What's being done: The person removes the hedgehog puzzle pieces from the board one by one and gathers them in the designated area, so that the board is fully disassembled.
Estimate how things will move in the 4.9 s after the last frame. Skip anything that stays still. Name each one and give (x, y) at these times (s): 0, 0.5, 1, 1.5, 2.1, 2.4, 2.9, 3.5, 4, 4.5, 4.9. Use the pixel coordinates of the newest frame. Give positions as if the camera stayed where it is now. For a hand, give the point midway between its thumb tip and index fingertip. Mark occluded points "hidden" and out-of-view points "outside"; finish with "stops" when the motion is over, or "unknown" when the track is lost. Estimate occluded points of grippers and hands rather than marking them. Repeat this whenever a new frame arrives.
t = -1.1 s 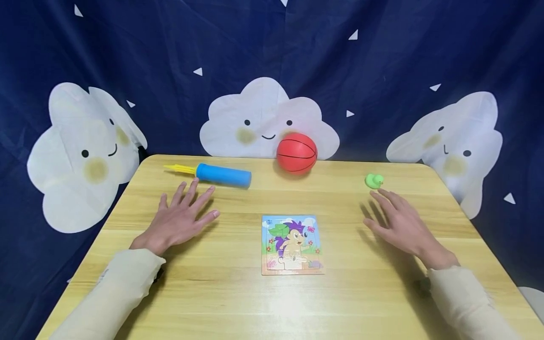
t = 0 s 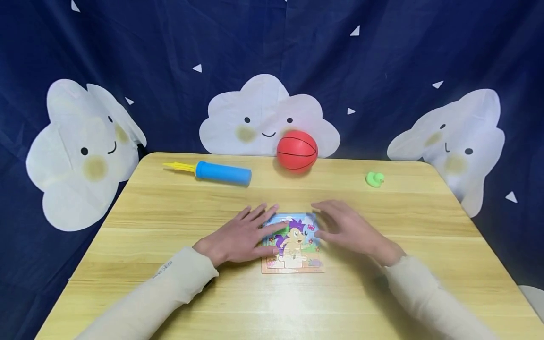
puzzle piece with cloud and pink butterfly: (309, 226) (309, 226) (309, 226) (307, 225) (308, 225) (308, 225) (307, 224) (332, 215) (374, 214) (390, 217) (389, 217)
left hand: (282, 238) (292, 255) (292, 255) unknown
right hand: (313, 221) (306, 228) (305, 230) (303, 228) (306, 228) (305, 229) (303, 227) (331, 214) (376, 210) (392, 215) (390, 214)

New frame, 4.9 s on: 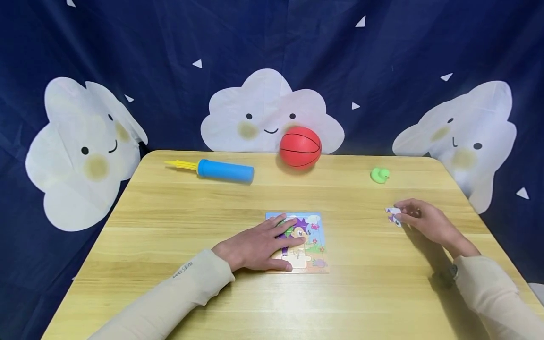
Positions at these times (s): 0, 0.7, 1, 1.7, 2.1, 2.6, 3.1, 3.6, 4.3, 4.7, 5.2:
puzzle piece with purple hedgehog spikes: (298, 224) (298, 224) (298, 224) (298, 224) (298, 224) (296, 224) (295, 222) (322, 213) (366, 214) (375, 217) (374, 217)
right hand: (396, 212) (395, 211) (393, 204) (322, 218) (305, 226) (304, 226) (304, 223) (333, 214) (379, 216) (387, 220) (387, 219)

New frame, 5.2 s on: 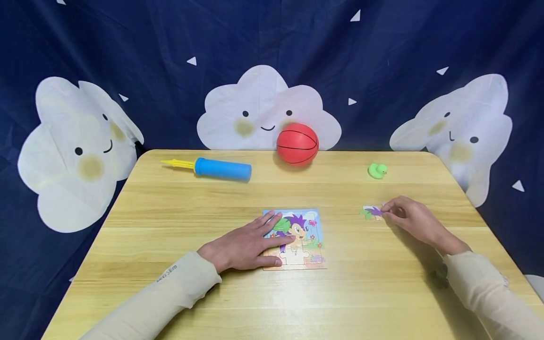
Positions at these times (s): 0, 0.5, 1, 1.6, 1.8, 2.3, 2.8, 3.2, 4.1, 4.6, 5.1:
puzzle piece with blue sky and green leaves: (278, 224) (278, 224) (278, 224) (278, 224) (278, 224) (278, 224) (278, 224) (277, 223) (282, 222) (320, 213) (343, 212)
right hand: (384, 215) (383, 213) (382, 212) (357, 210) (341, 211) (302, 220) (284, 228) (281, 230) (289, 223) (327, 217) (352, 217)

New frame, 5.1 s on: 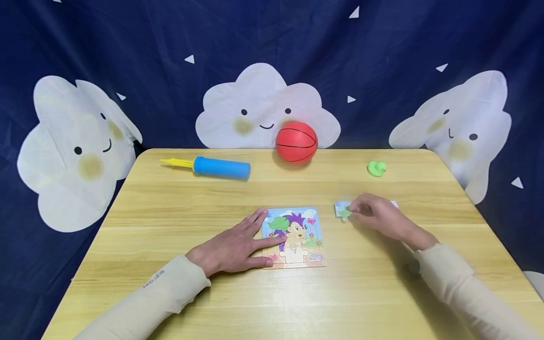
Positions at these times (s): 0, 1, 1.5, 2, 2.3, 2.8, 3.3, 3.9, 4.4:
right hand: (351, 215) (354, 215) (354, 215) (345, 217) (326, 227) (311, 235) (310, 236) (310, 236) (319, 231)

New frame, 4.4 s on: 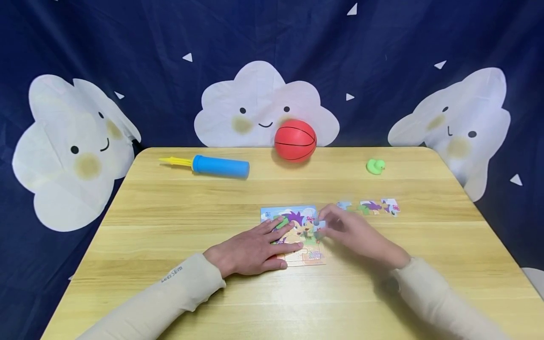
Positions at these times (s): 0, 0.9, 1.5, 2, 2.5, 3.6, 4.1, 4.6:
puzzle piece with hedgehog nose and red flower: (312, 227) (392, 222) (397, 227) stops
right hand: (318, 229) (400, 221) (405, 225) (403, 226) (404, 221) (293, 230) stops

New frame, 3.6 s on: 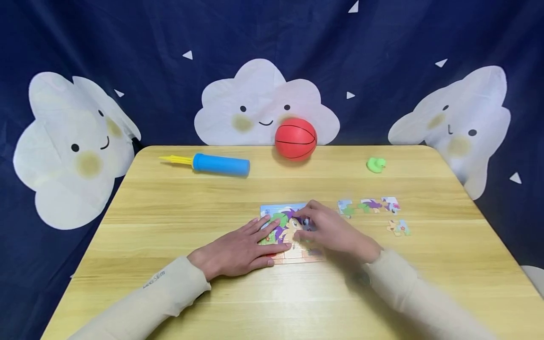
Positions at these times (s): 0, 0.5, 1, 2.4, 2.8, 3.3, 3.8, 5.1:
puzzle piece with beige hedgehog body: (291, 233) (290, 232) (291, 230) (377, 225) stops
right hand: (293, 228) (293, 233) (293, 232) (383, 222) (382, 226) (381, 224) (379, 223) (285, 227)

